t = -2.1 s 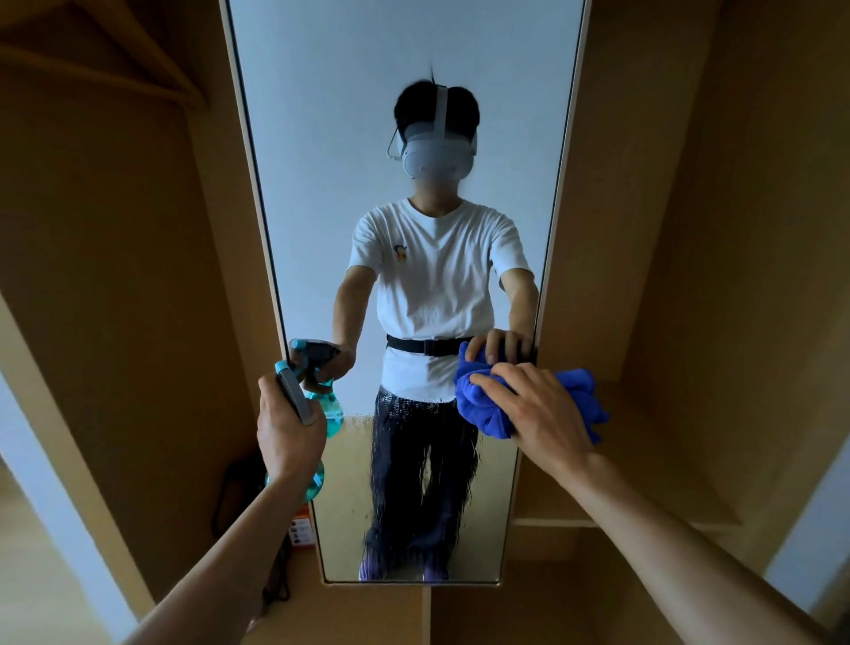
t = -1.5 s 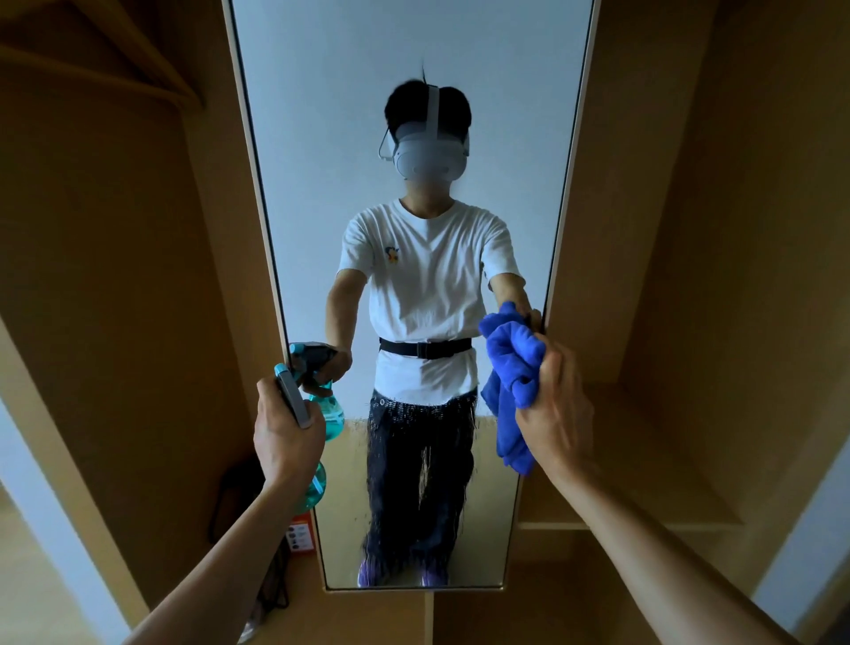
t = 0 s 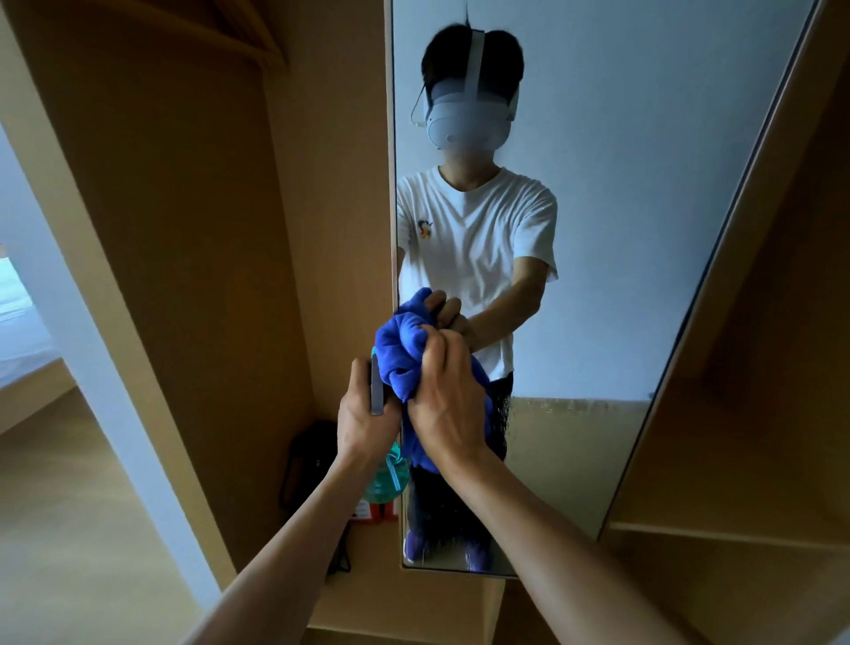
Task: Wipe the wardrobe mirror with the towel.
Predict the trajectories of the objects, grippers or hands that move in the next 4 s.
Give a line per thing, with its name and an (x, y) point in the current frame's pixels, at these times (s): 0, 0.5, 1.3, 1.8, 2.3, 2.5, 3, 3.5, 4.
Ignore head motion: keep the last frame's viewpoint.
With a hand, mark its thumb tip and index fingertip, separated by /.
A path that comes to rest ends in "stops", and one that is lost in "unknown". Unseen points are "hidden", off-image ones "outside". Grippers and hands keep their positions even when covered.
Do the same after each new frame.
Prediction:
blue towel: (412, 372) (442, 370) (648, 380) (641, 376) (478, 374) (448, 374) (463, 385) (460, 416) (460, 439)
teal spray bottle: (382, 436) (391, 433) (406, 438) (403, 438) (392, 442) (384, 441) (372, 449) (369, 464) (367, 467)
left hand: (394, 396)/(388, 382) (399, 393)/(389, 380) (411, 394)/(397, 384) (409, 394)/(395, 383) (398, 403)/(390, 389) (397, 405)/(388, 390) (387, 410)/(385, 390) (388, 430)/(389, 407) (387, 430)/(387, 413)
right hand: (411, 370)/(427, 337) (448, 369)/(455, 338) (653, 368)/(675, 346) (645, 367)/(664, 346) (483, 373)/(483, 341) (449, 379)/(445, 344) (444, 384)/(417, 348) (438, 417)/(409, 380) (440, 437)/(410, 408)

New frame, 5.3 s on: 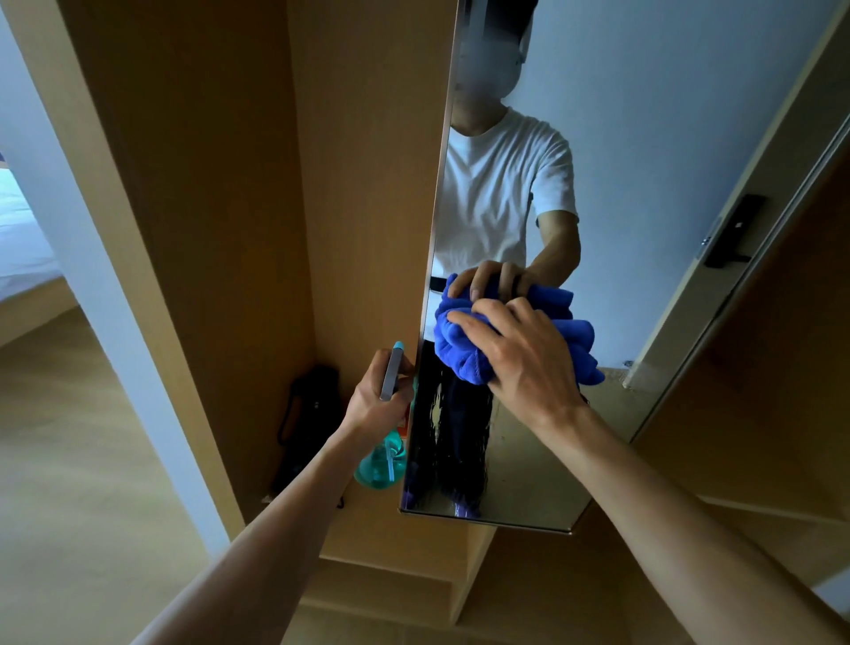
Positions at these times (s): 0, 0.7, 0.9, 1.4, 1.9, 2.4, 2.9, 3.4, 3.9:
blue towel: (511, 351) (512, 397) (546, 355) (542, 396) (576, 363) (577, 382) (589, 389) (603, 393) (635, 380)
teal spray bottle: (385, 423) (387, 431) (391, 433) (398, 431) (405, 433) (406, 433) (409, 435) (418, 440) (428, 427)
left hand: (404, 387)/(405, 373) (410, 397)/(405, 382) (411, 402)/(403, 383) (419, 401)/(407, 380) (417, 401)/(406, 384) (417, 400)/(405, 382) (419, 402)/(408, 384) (424, 405)/(411, 384) (434, 392)/(419, 372)
right hand: (485, 353)/(461, 309) (491, 391)/(464, 360) (521, 351)/(496, 315) (515, 386)/(489, 364) (549, 357)/(524, 321) (546, 372)/(525, 344) (566, 377)/(538, 347) (573, 386)/(550, 353) (606, 377)/(587, 335)

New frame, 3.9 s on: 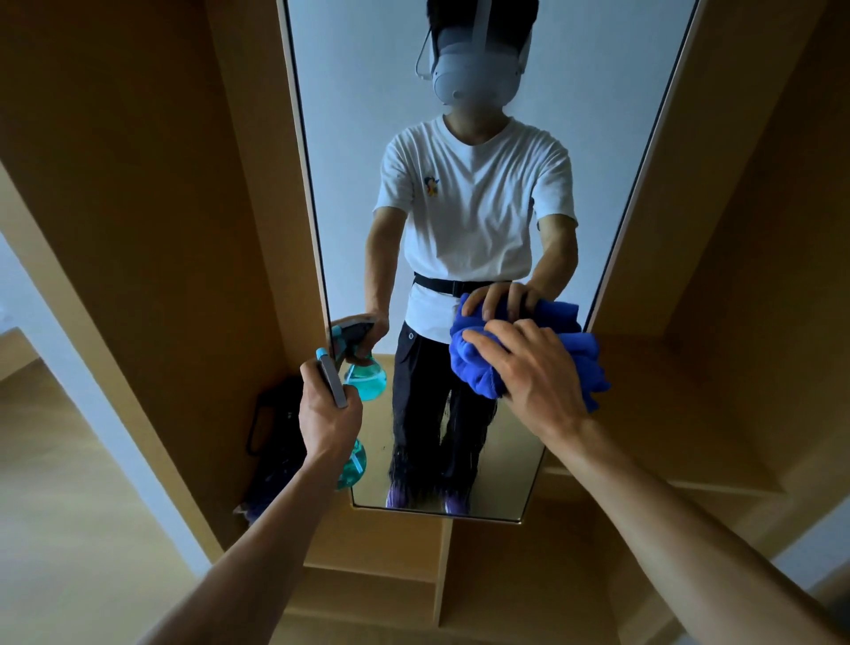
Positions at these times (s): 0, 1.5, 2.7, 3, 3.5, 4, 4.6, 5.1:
blue towel: (525, 364) (564, 408) (511, 386) (439, 385) (342, 379) (462, 385) (554, 383) (453, 378)
teal spray bottle: (340, 424) (346, 432) (328, 428) (320, 427) (310, 427) (329, 429) stops
left hand: (346, 390)/(330, 372) (349, 399)/(334, 381) (338, 397)/(326, 376) (335, 390)/(325, 373) (327, 394)/(321, 381) (338, 390)/(326, 381) stops
right hand: (501, 363)/(478, 325) (546, 407)/(518, 373) (517, 364)/(513, 366) (429, 380)/(441, 347) (339, 377)/(350, 342) (469, 379)/(473, 349) (555, 381)/(568, 366) (453, 378)/(456, 351)

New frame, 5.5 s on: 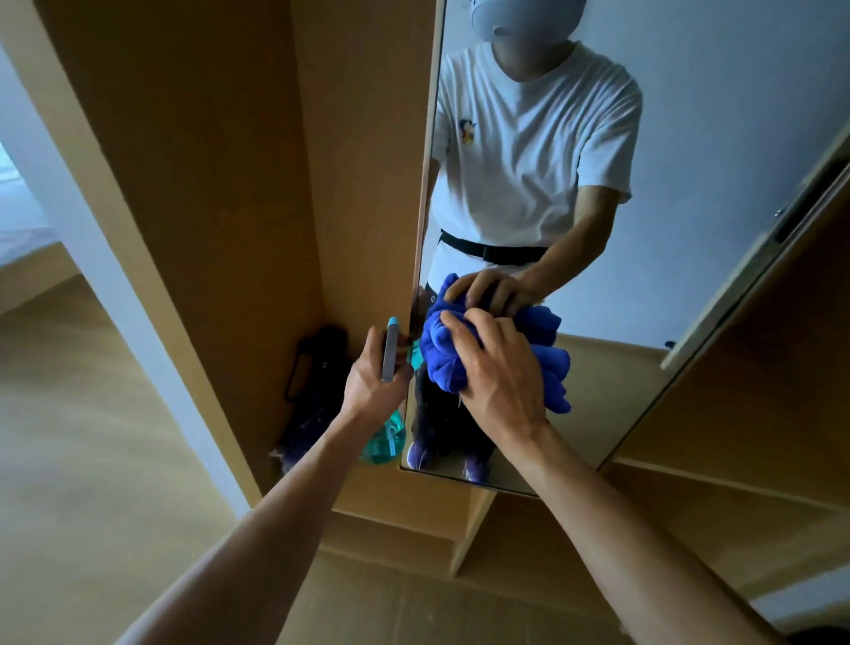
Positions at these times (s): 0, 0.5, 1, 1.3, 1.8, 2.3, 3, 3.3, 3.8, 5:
blue towel: (489, 362) (465, 370) (460, 421) (489, 386) (486, 433) (529, 401) (543, 422) (570, 411) (556, 449) (617, 439)
teal spray bottle: (385, 399) (375, 403) (375, 400) (379, 414) (385, 418) (392, 425) (399, 435) (405, 442) (405, 455) (410, 459)
left hand: (410, 365)/(398, 348) (397, 374)/(394, 355) (401, 368)/(396, 358) (401, 387)/(394, 369) (404, 391)/(396, 375) (405, 398)/(398, 377) (412, 408)/(401, 385) (417, 418)/(403, 394) (414, 432)/(405, 408) (417, 433)/(406, 410)
right hand: (462, 368)/(456, 316) (442, 371)/(428, 325) (432, 440)/(418, 389) (471, 395)/(451, 346) (461, 441)/(439, 402) (508, 399)/(488, 360) (519, 417)/(497, 382) (545, 410)/(526, 369) (531, 445)/(507, 410) (589, 438)/(571, 398)

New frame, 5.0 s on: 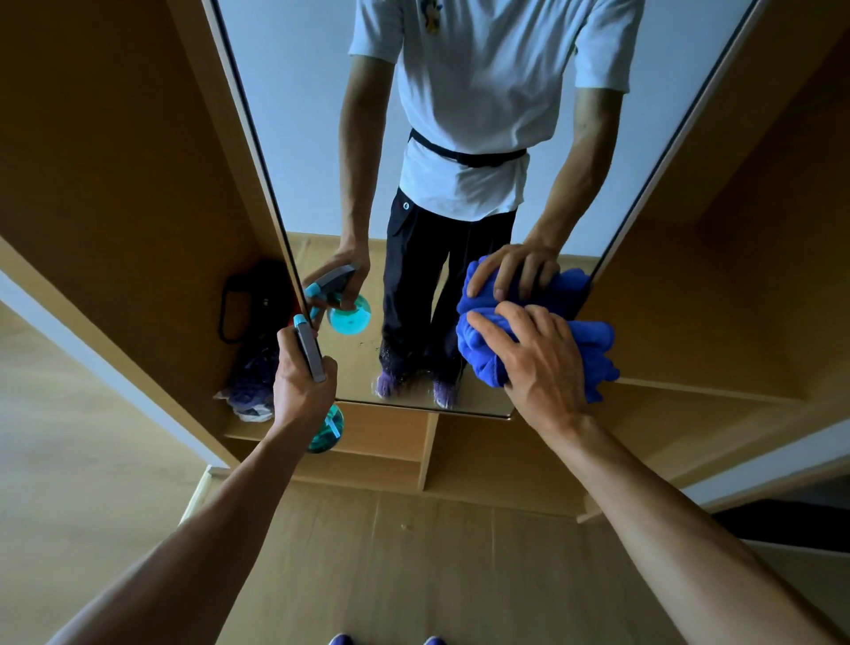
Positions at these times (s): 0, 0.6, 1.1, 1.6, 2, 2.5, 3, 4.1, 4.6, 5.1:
blue towel: (534, 350) (546, 375) (563, 347) (553, 374) (574, 350) (545, 365) (530, 355) (325, 350) (369, 351) (533, 363)
teal spray bottle: (316, 390) (318, 391) (323, 392) (349, 412) (410, 427) (368, 422) (313, 386) (280, 383) (286, 389) (301, 391)
left hand: (323, 362)/(308, 338) (326, 365)/(310, 339) (331, 364)/(313, 337) (357, 387)/(341, 364) (420, 391)/(412, 376) (379, 376)/(363, 357) (334, 355)/(314, 321) (290, 355)/(290, 334) (302, 359)/(295, 337) (311, 359)/(299, 338)
right hand: (507, 351)/(484, 309) (520, 370)/(493, 339) (537, 350)/(516, 305) (529, 373)/(501, 338) (547, 348)/(532, 306) (536, 367)/(536, 323) (543, 341)/(532, 345) (318, 353)/(342, 321) (371, 345)/(387, 334) (537, 364)/(558, 346)

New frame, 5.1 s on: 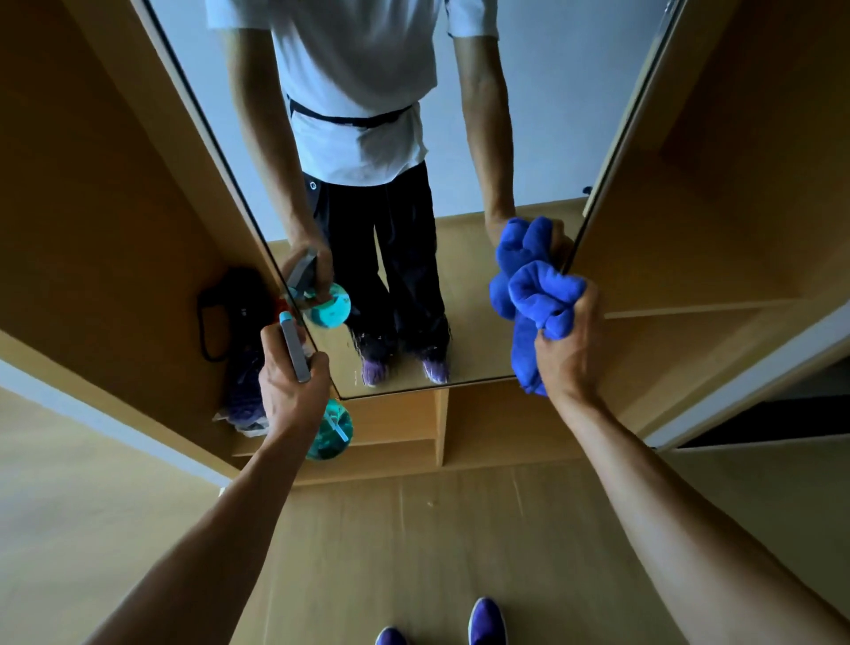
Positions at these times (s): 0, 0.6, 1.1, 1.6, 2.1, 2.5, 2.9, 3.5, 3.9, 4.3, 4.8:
blue towel: (542, 314) (504, 320) (341, 342) (331, 367) (352, 360) (362, 367) (367, 364) (386, 352) (400, 375) (391, 355) (388, 383)
teal spray bottle: (312, 391) (307, 394) (290, 394) (283, 396) (279, 399) (278, 397) (286, 395) (300, 407) (302, 406) (310, 412) (313, 411)
left hand: (316, 355)/(298, 336) (316, 359)/(300, 339) (303, 356)/(290, 337) (292, 358)/(288, 336) (286, 350)/(282, 327) (291, 356)/(290, 335) (291, 352)/(291, 334) (305, 371)/(298, 346) (307, 371)/(303, 346) (317, 375)/(308, 353) (315, 379)/(309, 365)
right hand: (546, 314)/(565, 291) (499, 313)/(512, 305) (339, 335)/(353, 311) (324, 358)/(337, 324) (329, 358)/(311, 318) (336, 361)/(322, 329) (335, 359)/(318, 333) (365, 351)/(338, 318) (375, 373)/(352, 350) (370, 362)/(346, 326) (372, 385)/(345, 360)

